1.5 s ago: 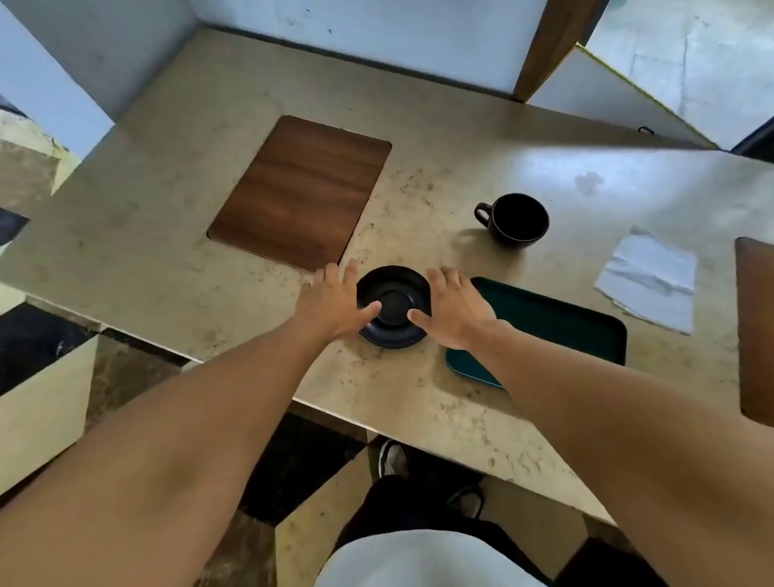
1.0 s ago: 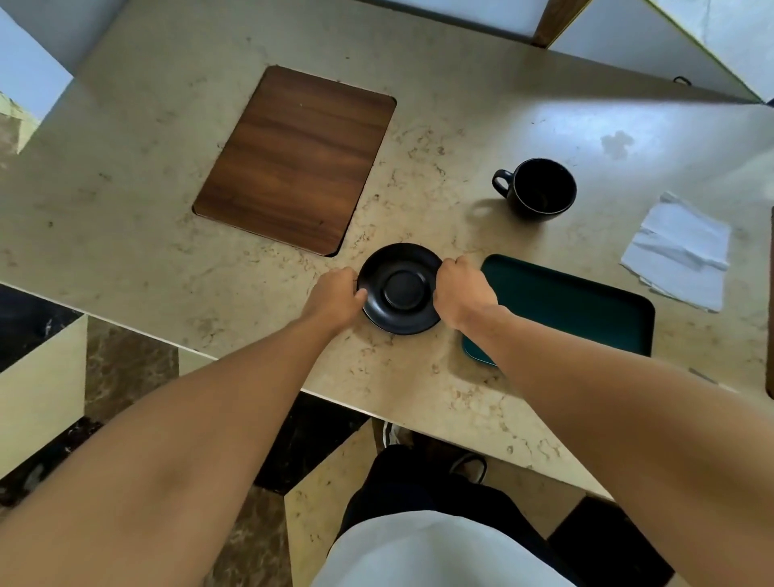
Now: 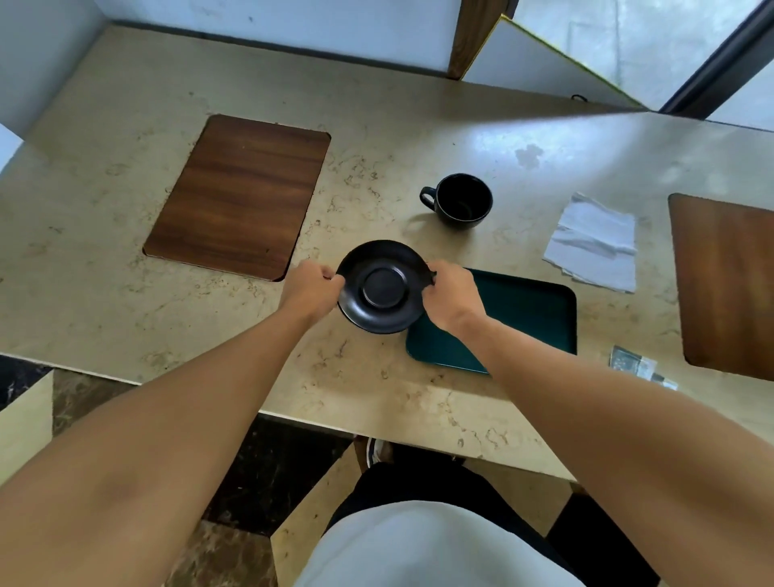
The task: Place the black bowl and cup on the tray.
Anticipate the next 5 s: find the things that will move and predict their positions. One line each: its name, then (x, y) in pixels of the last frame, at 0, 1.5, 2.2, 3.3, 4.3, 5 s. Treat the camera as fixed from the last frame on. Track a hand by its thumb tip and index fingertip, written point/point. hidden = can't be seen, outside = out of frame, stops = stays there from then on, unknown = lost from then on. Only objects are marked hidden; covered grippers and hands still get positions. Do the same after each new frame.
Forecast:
black saucer-like bowl: (385, 287) (443, 308) (441, 331) stops
black cup with handle: (462, 201) (462, 201) (462, 201) (463, 201) (457, 263) (456, 291)
left hand: (336, 281)/(335, 294) (398, 307)/(404, 309) (414, 264)/(404, 275) (420, 196)/(426, 195) (409, 260)/(414, 258) (409, 289)/(413, 283)
right hand: (439, 289)/(425, 283) (498, 304)/(493, 283) (510, 272)/(507, 263) (470, 236)/(475, 191) (472, 300)/(474, 245) (471, 329)/(475, 275)

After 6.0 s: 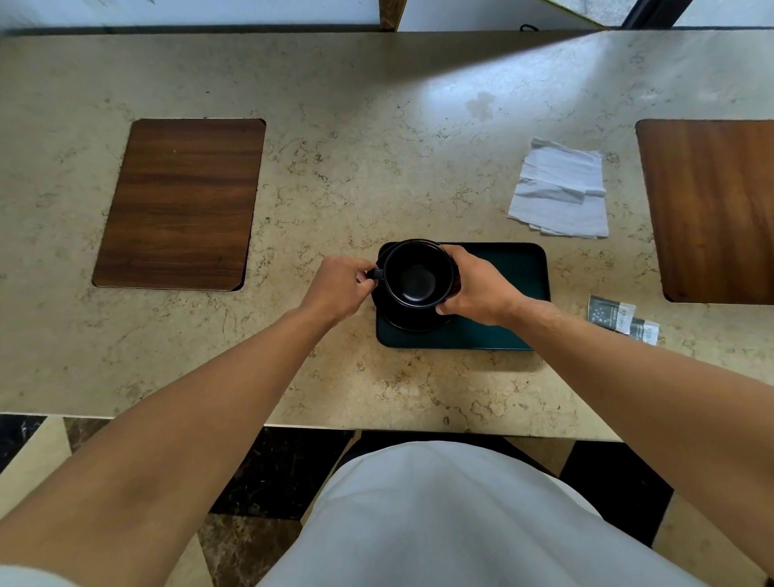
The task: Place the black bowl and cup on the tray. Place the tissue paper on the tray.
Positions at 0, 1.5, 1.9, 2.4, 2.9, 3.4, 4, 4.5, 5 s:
left hand: (372, 280)/(378, 274) (368, 250)/(372, 231) (422, 216)/(431, 205) (485, 193)/(493, 187) (515, 175)/(519, 172) (519, 176)/(522, 171) (518, 175)/(520, 178) (527, 168)/(527, 170) (537, 171)/(527, 178)
right hand: (436, 312)/(436, 251) (480, 271)/(475, 230) (524, 256)/(518, 230) (585, 228)/(591, 209) (603, 203)/(612, 179) (588, 197)/(591, 181) (586, 192)/(582, 192) (596, 183)/(593, 182) (605, 185)/(600, 194)

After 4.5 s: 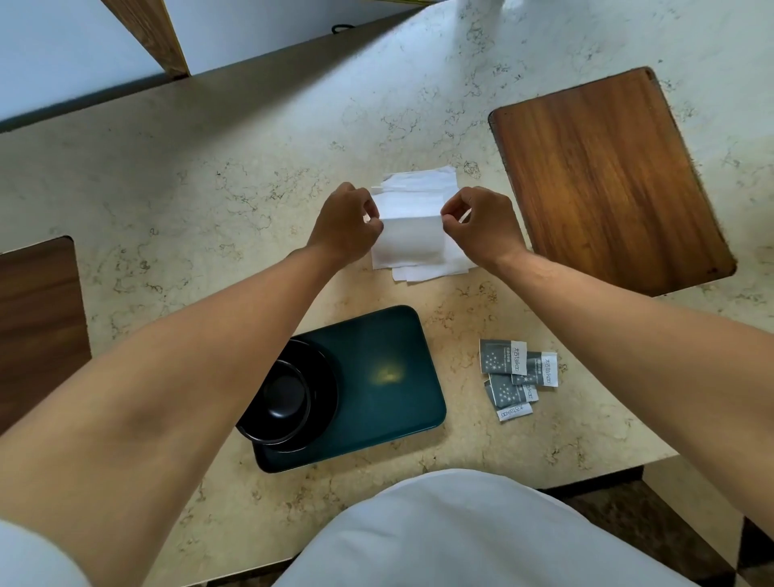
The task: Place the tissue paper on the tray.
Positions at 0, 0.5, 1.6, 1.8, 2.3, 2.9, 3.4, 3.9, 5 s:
white tissue paper: (409, 225) (400, 261) (383, 342) (384, 352) (378, 353) stops
left hand: (371, 219)/(371, 221) (359, 248)/(355, 255) (345, 322)/(347, 324) (340, 327)/(345, 330) (338, 332)/(341, 328) (344, 333)/(338, 312) (345, 331)/(340, 313) (356, 346)/(352, 309) (375, 256)/(372, 256)
right hand: (449, 217)/(445, 217) (439, 245)/(437, 255) (391, 314)/(404, 296) (398, 322)/(399, 299) (396, 327)/(400, 297) (400, 321)/(411, 295) (405, 322)/(413, 296) (397, 334)/(409, 297) (450, 246)/(450, 233)

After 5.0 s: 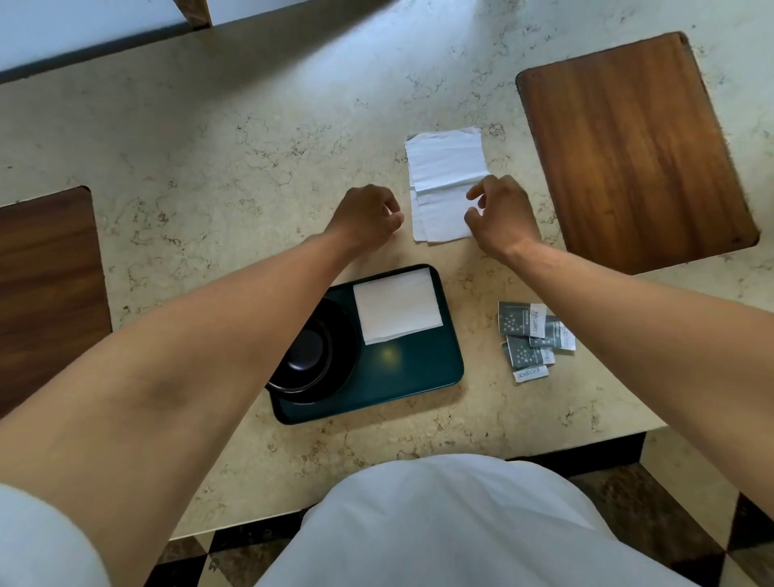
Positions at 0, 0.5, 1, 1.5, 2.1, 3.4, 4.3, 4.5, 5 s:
white tissue paper: (447, 185) (450, 183) (449, 188) (440, 192) (395, 249) (399, 308) stops
left hand: (398, 213)/(394, 214) (410, 187)/(411, 187) (409, 189)/(407, 192) (406, 177)/(401, 175) (356, 218)/(360, 221) (366, 285)/(358, 287) (353, 283)/(359, 287) (353, 284)/(358, 284) (360, 284)/(347, 281)
right hand: (474, 206)/(474, 194) (489, 182)/(488, 159) (489, 187)/(483, 177) (474, 186)/(465, 172) (421, 225)/(429, 225) (425, 285)/(429, 284) (425, 270)/(429, 276) (424, 272)/(428, 278) (419, 277)/(435, 267)

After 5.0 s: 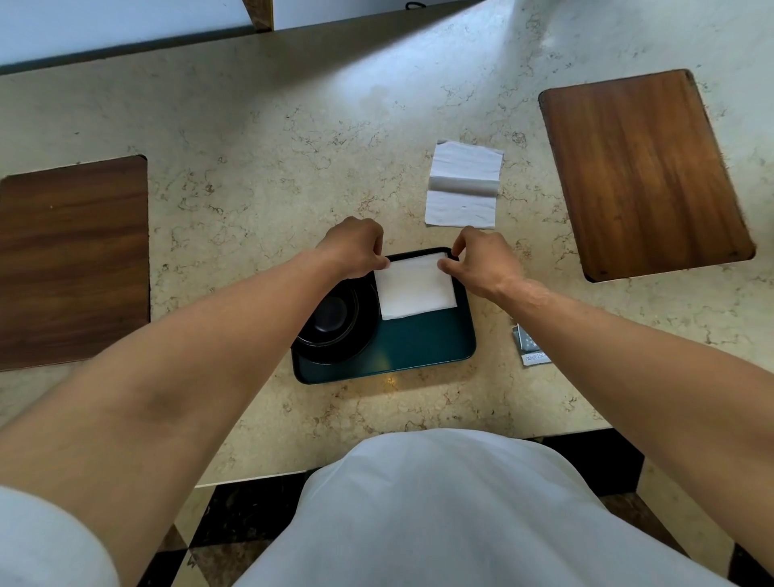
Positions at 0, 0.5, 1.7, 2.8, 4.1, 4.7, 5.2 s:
white tissue paper: (463, 184) (463, 184) (470, 160) (419, 213) (417, 281) stops
left hand: (386, 260)/(374, 256) (383, 268)/(375, 260) (433, 178)/(436, 168) (383, 192)/(386, 194) (387, 259)/(386, 263) (385, 259)/(385, 263) (394, 255)/(390, 257)
right hand: (441, 258)/(456, 251) (443, 267)/(463, 251) (494, 188)/(494, 176) (454, 194)/(453, 195) (442, 249)/(445, 249) (438, 256)/(442, 257) (442, 250)/(452, 254)

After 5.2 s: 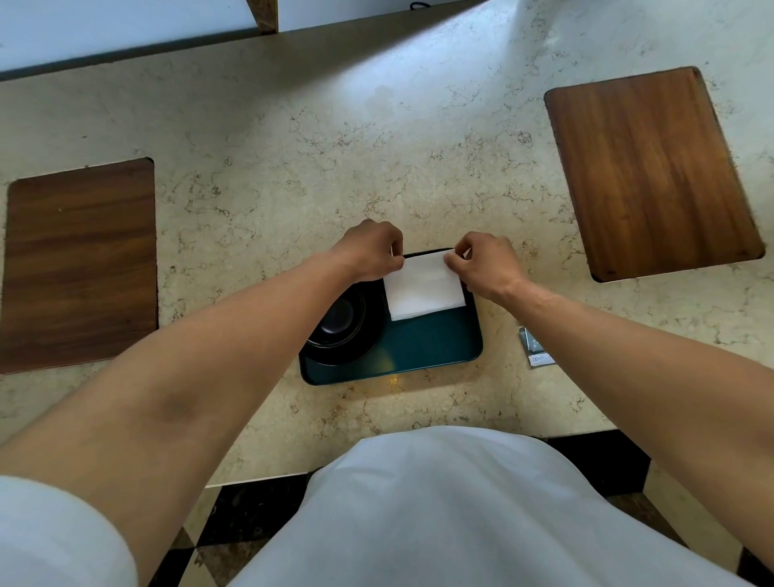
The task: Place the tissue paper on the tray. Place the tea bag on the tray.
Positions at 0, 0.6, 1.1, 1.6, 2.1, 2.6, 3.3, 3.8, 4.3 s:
left hand: (400, 256)/(396, 258) (396, 259)/(393, 263) (394, 256)/(394, 256) (392, 273)/(398, 267) (395, 264)/(398, 258) (424, 269)/(424, 237) (525, 314)/(525, 287) (540, 314)/(541, 297) (546, 304)/(543, 291)
right hand: (448, 251)/(458, 254) (455, 246)/(462, 260) (456, 247)/(471, 255) (455, 258)/(475, 250) (464, 252)/(477, 246) (467, 285)/(488, 255) (576, 328)/(587, 302) (576, 316)/(582, 295) (572, 321)/(582, 308)

